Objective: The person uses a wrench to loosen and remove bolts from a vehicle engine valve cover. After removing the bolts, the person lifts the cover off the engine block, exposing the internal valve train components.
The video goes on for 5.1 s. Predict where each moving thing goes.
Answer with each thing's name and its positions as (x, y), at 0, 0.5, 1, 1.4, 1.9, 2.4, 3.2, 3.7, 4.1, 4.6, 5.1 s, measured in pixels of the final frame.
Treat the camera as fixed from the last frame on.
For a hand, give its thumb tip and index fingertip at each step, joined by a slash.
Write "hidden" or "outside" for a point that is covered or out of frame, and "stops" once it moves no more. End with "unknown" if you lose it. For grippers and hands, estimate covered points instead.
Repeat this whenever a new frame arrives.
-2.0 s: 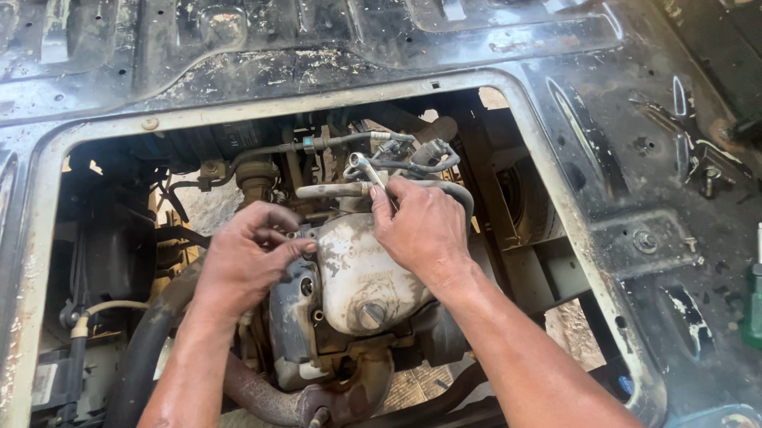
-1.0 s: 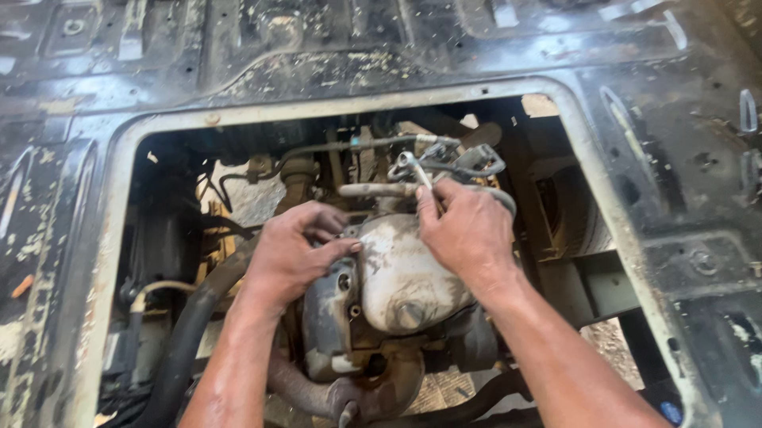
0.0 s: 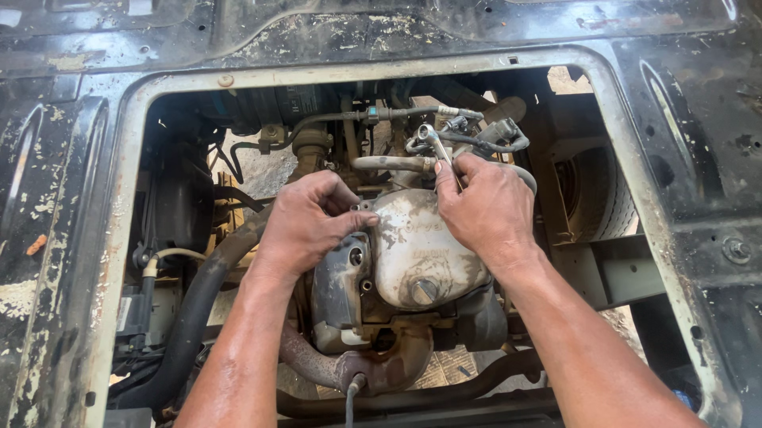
silver ring wrench: (444, 156) (442, 157) (439, 157) (441, 156) (443, 157) (444, 156) (446, 153) (442, 152) (441, 149) (406, 189) outside
long steel bolt: hidden hidden hidden hidden (359, 209) (356, 209) hidden hidden hidden (381, 185) (367, 214)
left hand: (373, 217)/(359, 208) (368, 219)/(362, 206) (369, 221)/(363, 206) (360, 219)/(371, 208) (351, 213)/(373, 200) (361, 217)/(358, 206) (355, 209)/(359, 195) (361, 232)/(354, 218) (356, 216)/(358, 214) (380, 186)/(386, 179) (365, 181)/(375, 151)
right hand: (440, 165)/(450, 180) (438, 166)/(450, 183) (437, 164)/(449, 182) (437, 163)/(449, 181) (439, 163)/(451, 182) (439, 164)/(451, 182) (440, 161)/(450, 178) (437, 160)/(451, 183) (435, 155)/(450, 182) (378, 208)/(387, 198) (696, 201)/(747, 200)

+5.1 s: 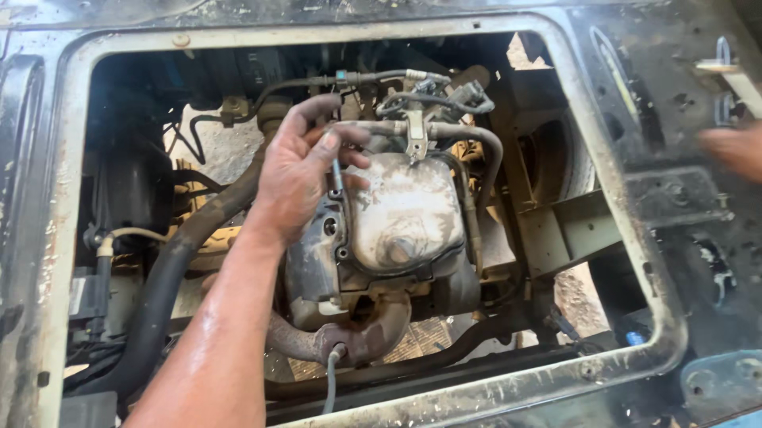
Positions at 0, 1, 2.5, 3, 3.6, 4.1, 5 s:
silver ring wrench: (743, 88) (527, 193) (529, 252) (523, 249) (514, 242) (512, 238) (517, 243)
left hand: (333, 138)/(340, 109) (469, 242)/(482, 232) (489, 237)/(469, 208) (499, 236)/(474, 208) (503, 239)/(457, 233) (506, 244)/(467, 222) (510, 248)/(474, 216)
right hand: (638, 140)/(680, 136) (493, 188)/(495, 200) (462, 219)/(478, 230) (463, 219)/(481, 228) (461, 213)/(475, 225) stops

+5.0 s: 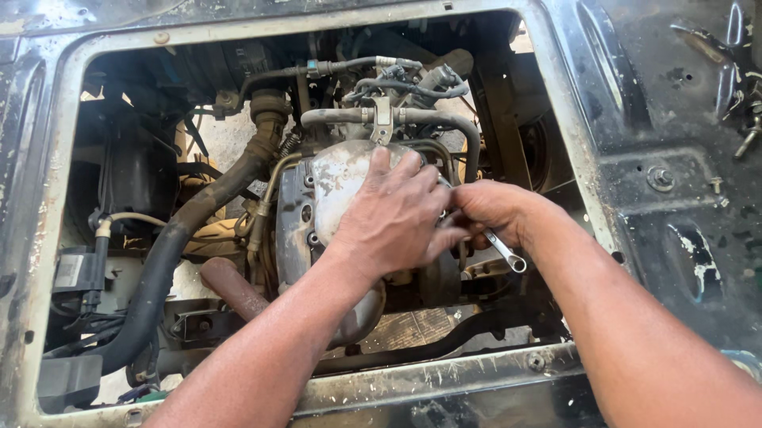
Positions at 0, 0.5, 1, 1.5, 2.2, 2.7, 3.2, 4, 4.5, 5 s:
left hand: (462, 229)/(430, 197) (459, 223)/(428, 206) (469, 231)/(427, 203) (451, 228)/(428, 198) (464, 231)/(429, 200) (448, 221)/(431, 197) (446, 221)/(428, 200) (453, 221)/(432, 201) (454, 223)/(423, 214) (455, 229)/(429, 212)

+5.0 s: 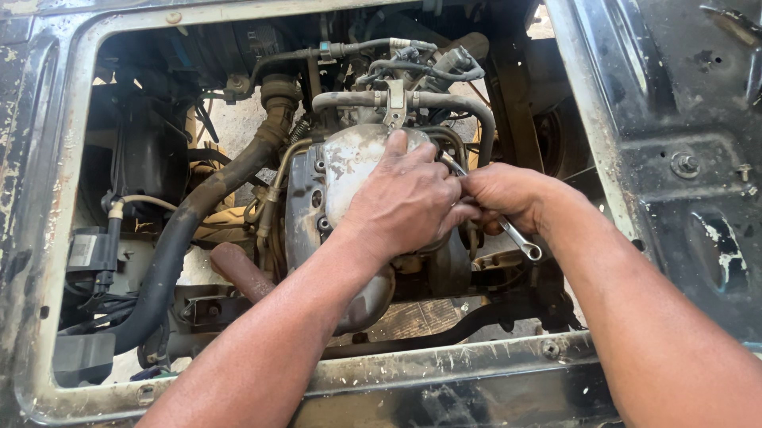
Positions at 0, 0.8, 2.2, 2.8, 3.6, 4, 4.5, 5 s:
silver ring wrench: (493, 212) (422, 170) (403, 129) (396, 109) (378, 59) outside outside outside
metal valve cover: (369, 181) (369, 181) (369, 181) (369, 181) (369, 181) (369, 181) (383, 173) (392, 200)
tubular metal socket: hidden (334, 117) (293, 97) (309, 103) (336, 137) (691, 2) outside outside
left hand: (471, 212)/(443, 195) (326, 99)/(338, 144) (280, 89)/(293, 113) (303, 95)/(308, 124) (389, 161)/(403, 162) (282, 69)/(299, 110) (353, 111)/(358, 126) (274, 77)/(303, 104)
right hand: (448, 189)/(457, 202) (446, 222)/(461, 208) (441, 216)/(443, 198) (596, 78)/(617, 84) (393, 187)/(412, 153) outside (380, 109)/(415, 99) (394, 243)/(416, 117)

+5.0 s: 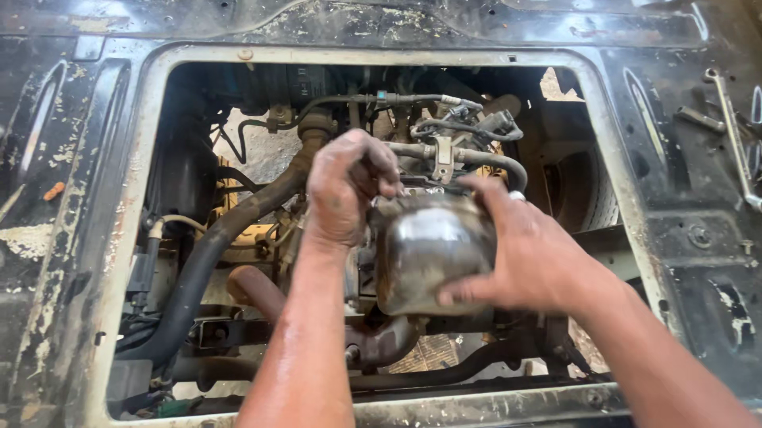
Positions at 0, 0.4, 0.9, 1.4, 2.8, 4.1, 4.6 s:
metal valve cover: (438, 254) (485, 282) (573, 115) outside stops
left hand: (355, 138)/(379, 166) (299, 129)/(319, 160) (306, 132)/(321, 160) (305, 134)/(313, 163) (335, 133)/(342, 169) (404, 103)/(390, 77) (394, 108)/(392, 92)
right hand: (447, 301)/(470, 182) (507, 344)/(507, 210) unknown

